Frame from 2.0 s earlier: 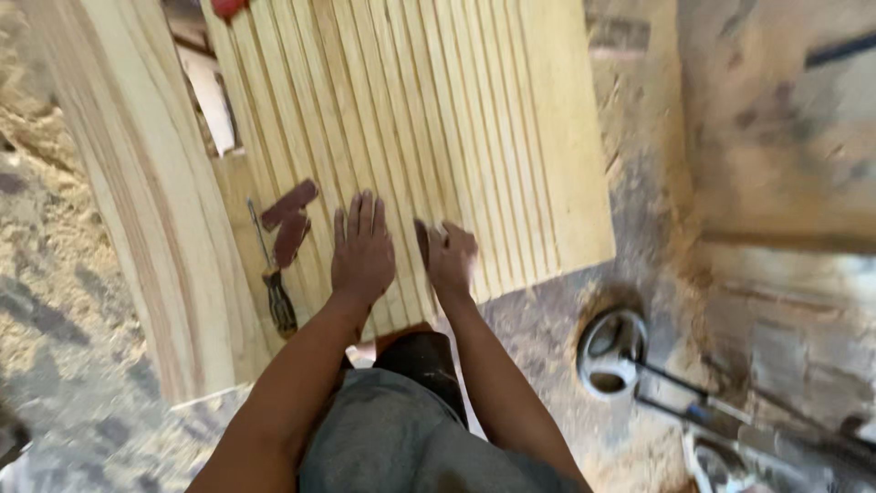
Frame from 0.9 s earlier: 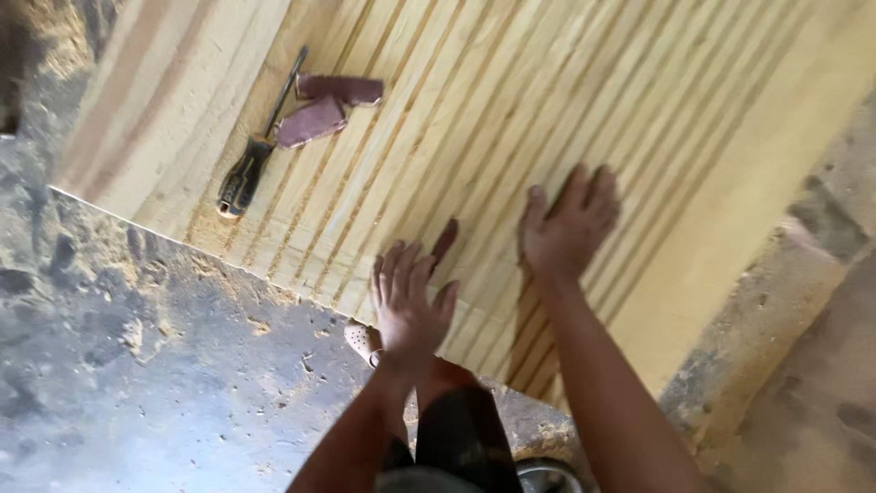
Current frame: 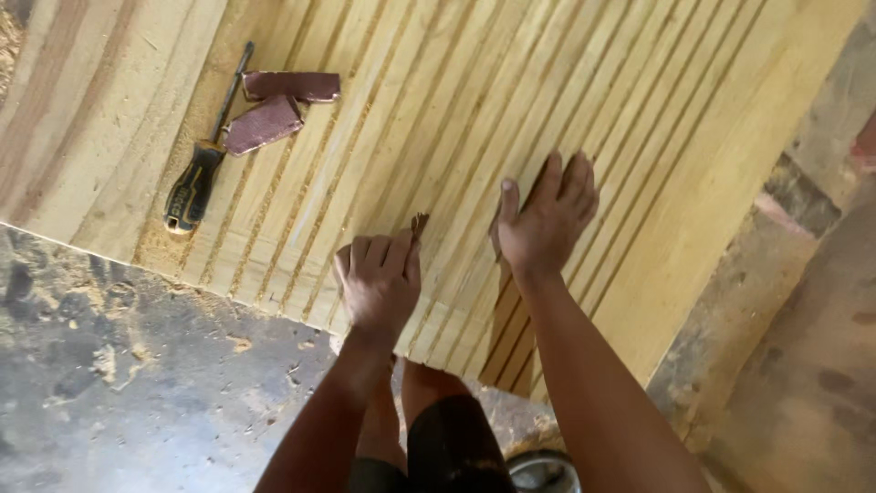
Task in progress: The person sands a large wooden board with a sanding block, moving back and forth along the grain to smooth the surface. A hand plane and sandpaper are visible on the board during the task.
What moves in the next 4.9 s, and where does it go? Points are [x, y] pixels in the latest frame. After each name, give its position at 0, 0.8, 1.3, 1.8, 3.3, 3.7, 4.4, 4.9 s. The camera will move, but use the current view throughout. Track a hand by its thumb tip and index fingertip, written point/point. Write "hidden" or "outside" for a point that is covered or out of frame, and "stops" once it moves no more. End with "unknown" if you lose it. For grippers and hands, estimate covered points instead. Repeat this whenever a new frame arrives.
folded dark red sandpaper piece: [418, 227] [418, 234] [391, 285] [393, 276] hidden hidden hidden hidden
left hand: [415, 248]/[407, 242] [418, 244]/[411, 253] [388, 296]/[383, 303] [393, 279]/[395, 277] [418, 232]/[415, 231] [406, 257]/[405, 258] [400, 257]/[403, 260] [410, 252]/[405, 256]

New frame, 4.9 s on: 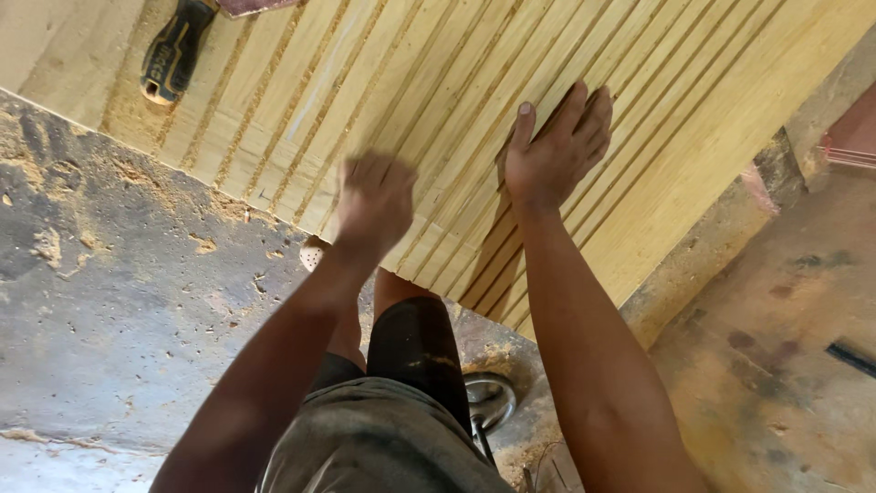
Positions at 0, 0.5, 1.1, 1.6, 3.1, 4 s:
folded dark red sandpaper piece: hidden [404, 180] hidden hidden [448, 144] [407, 196]
left hand: [418, 166]/[412, 170] [409, 173]/[404, 178] [390, 206]/[392, 205] [373, 222]/[372, 223] [439, 144]/[428, 118] [433, 94]/[443, 55]
right hand: [529, 104]/[582, 80] [529, 101]/[584, 78] [532, 103]/[584, 80] [526, 107]/[574, 85] [540, 126]/[583, 109] [409, 196]/[420, 189]

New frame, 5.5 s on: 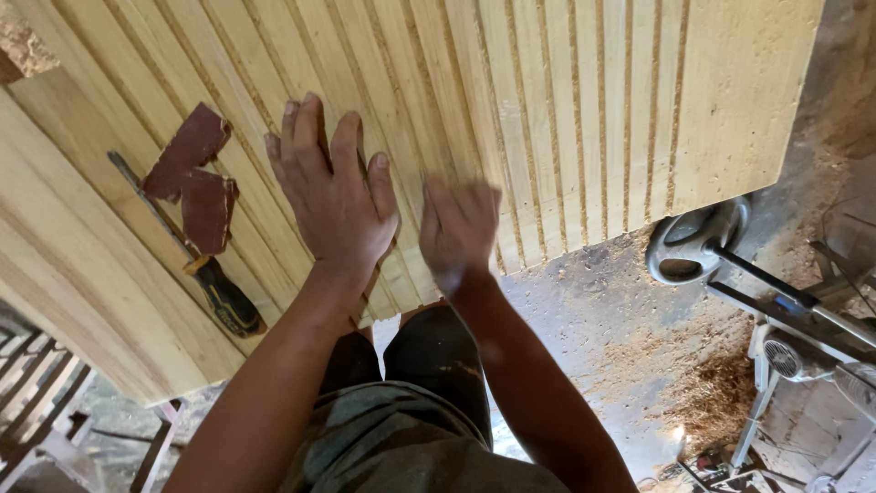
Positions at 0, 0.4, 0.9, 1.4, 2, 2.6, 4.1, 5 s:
folded dark red sandpaper piece: [431, 200] [449, 242] [444, 223] [434, 206] [440, 209] [454, 251] [441, 218] [433, 189]
right hand: [432, 200]/[431, 184] [449, 234]/[447, 223] [439, 211]/[444, 217] [434, 201]/[433, 209] [442, 213]/[443, 222] [448, 230]/[449, 230] [438, 203]/[437, 206] [424, 170]/[422, 167]

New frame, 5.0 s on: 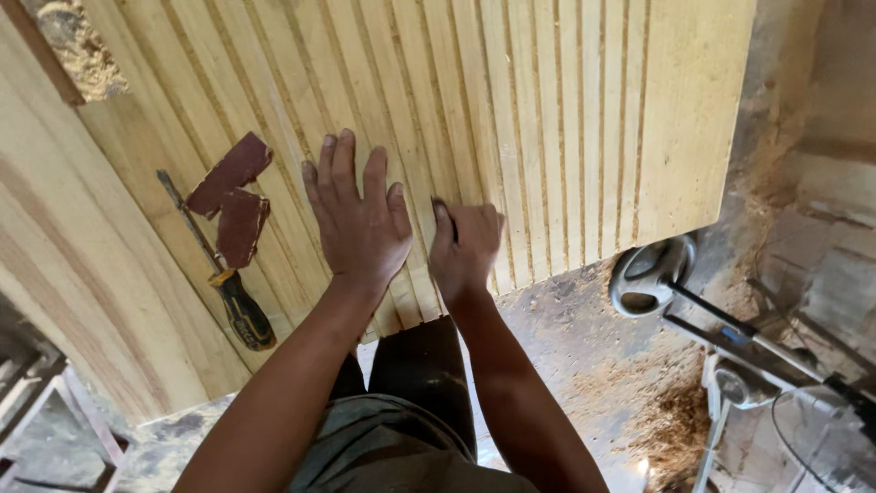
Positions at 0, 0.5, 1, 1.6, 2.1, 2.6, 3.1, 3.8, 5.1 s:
folded dark red sandpaper piece: [445, 218] [446, 209] [442, 202] [424, 142] [420, 132] [414, 105] [410, 79] [450, 191] [445, 161]
left hand: [396, 188]/[379, 151] [396, 188]/[379, 150] [383, 147]/[359, 102] [357, 75]/outside [360, 76]/[318, 3] [361, 81]/[320, 8] [361, 75]/[322, 4] [366, 74]/[329, 5] [373, 52]/outside
right hand: [438, 201]/[436, 198] [438, 194]/[436, 191] [437, 187]/[433, 180] [418, 133]/[417, 131] [413, 111]/[412, 116] [410, 90]/[405, 80] [405, 67]/[400, 55] [443, 184]/[447, 185] [441, 153]/[444, 148]

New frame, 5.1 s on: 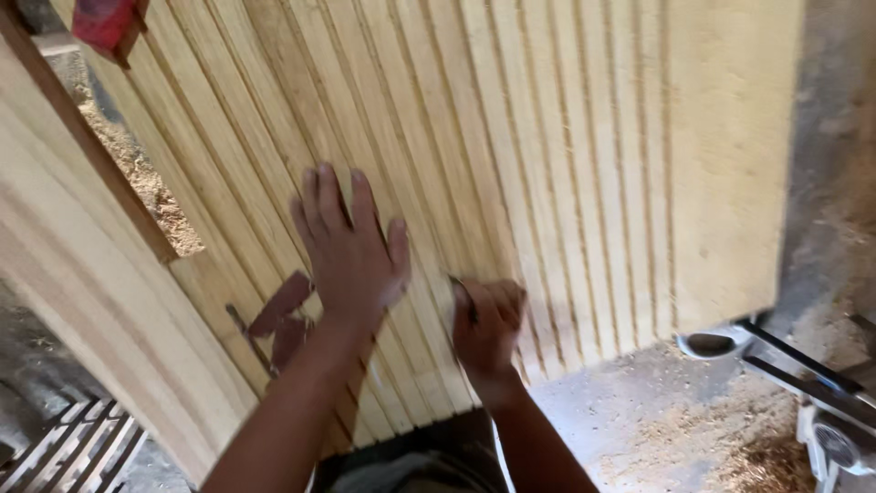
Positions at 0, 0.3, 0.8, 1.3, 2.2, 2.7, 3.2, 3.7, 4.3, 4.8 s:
folded dark red sandpaper piece: [464, 294] [455, 290] [461, 305] [442, 257] [410, 177] [394, 112] [404, 142] [385, 87] [410, 189] [403, 155]
left hand: [394, 214]/[355, 170] [365, 164]/[316, 110] [369, 161]/[321, 107] [366, 165]/[317, 112] stops
right hand: [460, 286]/[463, 283] [449, 272]/[448, 270] [453, 291]/[450, 288] [438, 251]/[434, 245] [401, 160]/[403, 161] [389, 106]/[388, 105] [398, 130]/[394, 127] [380, 77]/[380, 76] [397, 163]/[397, 160] [393, 143]/[393, 136]

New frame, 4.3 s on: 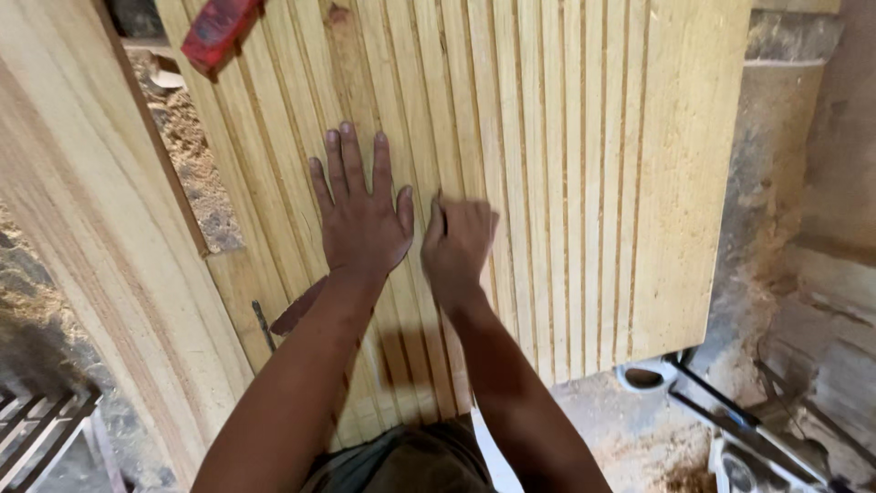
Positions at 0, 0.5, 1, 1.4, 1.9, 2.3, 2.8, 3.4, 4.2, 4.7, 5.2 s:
folded dark red sandpaper piece: [441, 211] [440, 182] [432, 134] [434, 118] [432, 119] outside [426, 82] [434, 176] [428, 148] [421, 75] [422, 29]
right hand: [433, 188]/[433, 186] [432, 171]/[433, 166] [426, 109]/[429, 117] [434, 112]/[431, 106] [430, 108]/[430, 106] [418, 14]/[418, 21] [428, 94]/[427, 92] [434, 177]/[436, 180] [431, 156]/[431, 157] [425, 77]/[421, 76] [424, 43]/[421, 42]

